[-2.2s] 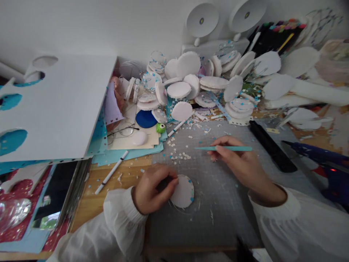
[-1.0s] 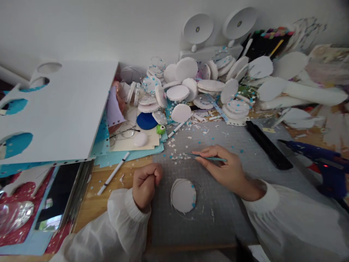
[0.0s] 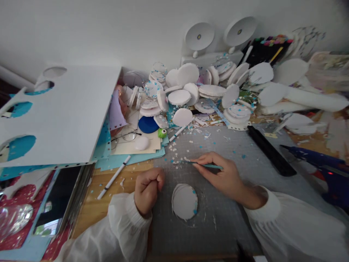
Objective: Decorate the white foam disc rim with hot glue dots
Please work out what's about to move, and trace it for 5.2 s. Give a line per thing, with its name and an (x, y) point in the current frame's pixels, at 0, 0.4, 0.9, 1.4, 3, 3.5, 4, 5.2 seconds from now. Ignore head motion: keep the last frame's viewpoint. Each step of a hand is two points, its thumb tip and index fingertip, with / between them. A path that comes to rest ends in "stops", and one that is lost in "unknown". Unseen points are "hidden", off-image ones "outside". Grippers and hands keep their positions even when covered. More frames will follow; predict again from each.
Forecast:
teal tweezers: (204, 164) (214, 174) (209, 181) (211, 178) (158, 195) (161, 198) (163, 202) (170, 201)
blue hot glue gun: (324, 165) (324, 165) (324, 165) (324, 165) (324, 165) (315, 160) (304, 155) (225, 163)
left hand: (160, 184)/(156, 194) (172, 176)/(178, 176) (176, 179)/(179, 181) (177, 181)/(180, 183) (163, 168)/(162, 186) (169, 173)/(166, 190) (175, 177)/(169, 194) (180, 182)/(175, 202)
right hand: (198, 165)/(199, 165) (205, 176)/(211, 176) (202, 185)/(207, 183) (203, 181)/(209, 180) unknown

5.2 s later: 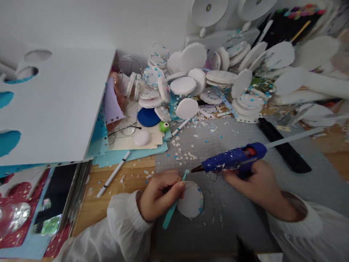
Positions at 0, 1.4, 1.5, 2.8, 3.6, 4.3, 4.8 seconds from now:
teal tweezers: (174, 202) (174, 202) (174, 202) (175, 203) (166, 195) (169, 190) (197, 226)
blue hot glue gun: (234, 159) (234, 160) (234, 160) (237, 161) (306, 144) (317, 151) (327, 158)
left hand: (186, 182)/(179, 203) (187, 182)/(179, 202) (187, 182)/(179, 202) (187, 183)/(179, 202) (177, 170)/(173, 189) (170, 165)/(174, 179) (186, 189)/(203, 198)
right hand: (225, 167)/(237, 180) (227, 167)/(237, 180) (227, 167)/(237, 180) (228, 168)/(236, 177) (287, 151)/(299, 156) unknown

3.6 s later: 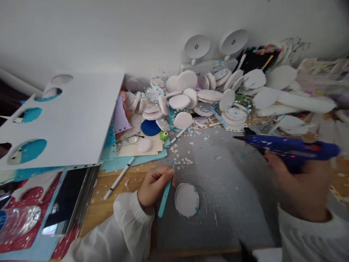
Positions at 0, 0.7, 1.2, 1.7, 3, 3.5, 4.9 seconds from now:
teal tweezers: (166, 192) (168, 189) (189, 208) (237, 217) (205, 168) (205, 168) (211, 159)
blue hot glue gun: (292, 151) (301, 157) (309, 163) stops
left hand: (175, 170)/(172, 188) (169, 167)/(173, 180) (180, 178)/(193, 187) (202, 181)/(205, 208) (186, 191)/(183, 185) (186, 191)/(183, 185) (185, 189)/(190, 184)

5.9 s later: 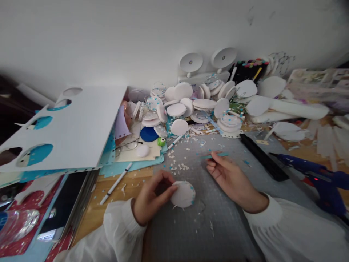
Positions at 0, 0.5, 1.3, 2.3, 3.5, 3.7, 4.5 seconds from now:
teal tweezers: (214, 155) (207, 172) (203, 174) (225, 151) (217, 163) (216, 162) (210, 165)
white foam disc with blue dots: (183, 194) (180, 193) (180, 198) (172, 192) (177, 193) (178, 197) (178, 201)
left hand: (177, 186)/(175, 185) (175, 188)/(172, 188) (178, 190)/(175, 190) (170, 180)/(173, 177) (171, 183)/(175, 178) (175, 186)/(178, 181) (176, 188)/(179, 184)
right hand: (211, 154)/(213, 158) (204, 173)/(205, 171) (198, 174)/(199, 174) (222, 149)/(225, 150) (207, 162)/(211, 163) (207, 163)/(210, 163) (202, 164)/(204, 165)

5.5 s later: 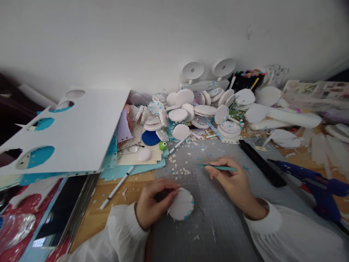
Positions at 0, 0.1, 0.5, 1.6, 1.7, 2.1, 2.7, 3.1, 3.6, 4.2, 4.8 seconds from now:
teal tweezers: (217, 167) (217, 167) (215, 167) (188, 170) (187, 170) (213, 167) (210, 180) (211, 175) (199, 168) (194, 166) (205, 182)
white foam disc with blue dots: (181, 204) (180, 204) (176, 197) (171, 199) (171, 198) (188, 215) (192, 215) stops
left hand: (177, 192)/(180, 189) (176, 191)/(179, 188) (172, 186)/(175, 181) (168, 182)/(163, 175) (168, 182)/(163, 175) (183, 200)/(183, 196) (184, 191)/(184, 185) (156, 172)/(158, 186) (150, 173)/(148, 191) (152, 176)/(150, 196) (173, 187)/(177, 186)
right hand: (207, 166)/(211, 168) (207, 166)/(212, 167) (206, 167)/(211, 168) (181, 170)/(184, 173) (181, 171)/(183, 174) (204, 168)/(209, 169) (204, 182)/(209, 183) (200, 176)/(203, 176) (190, 169)/(193, 170) (184, 167)/(188, 168) (199, 184)/(202, 184)

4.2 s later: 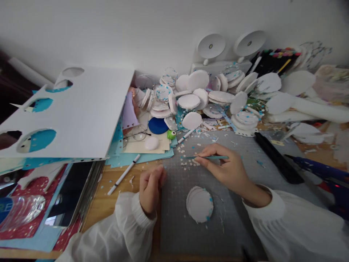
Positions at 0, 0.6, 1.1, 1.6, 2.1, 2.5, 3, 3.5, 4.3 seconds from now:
teal tweezers: (207, 157) (222, 176) (220, 179) (219, 174) (217, 175) (216, 175) (254, 159) (186, 194) (174, 199)
white foam disc with blue dots: (200, 205) (200, 205) (200, 205) (200, 205) (200, 205) (200, 205) (200, 205) (206, 202) (217, 196)
left hand: (161, 166)/(159, 185) (184, 178)/(187, 176) (188, 182)/(190, 182) (188, 183)/(189, 182) (188, 184)/(189, 183) (187, 184)/(189, 182) (185, 177)/(183, 185) (187, 187)/(174, 208) (177, 173)/(177, 189)
right hand: (197, 158)/(200, 159) (214, 177)/(219, 178) (212, 179)/(217, 180) (212, 174)/(216, 175) (213, 176)/(217, 178) (212, 175)/(216, 177) (245, 161)/(256, 161) (191, 229)/(190, 226) (232, 192)/(244, 210)

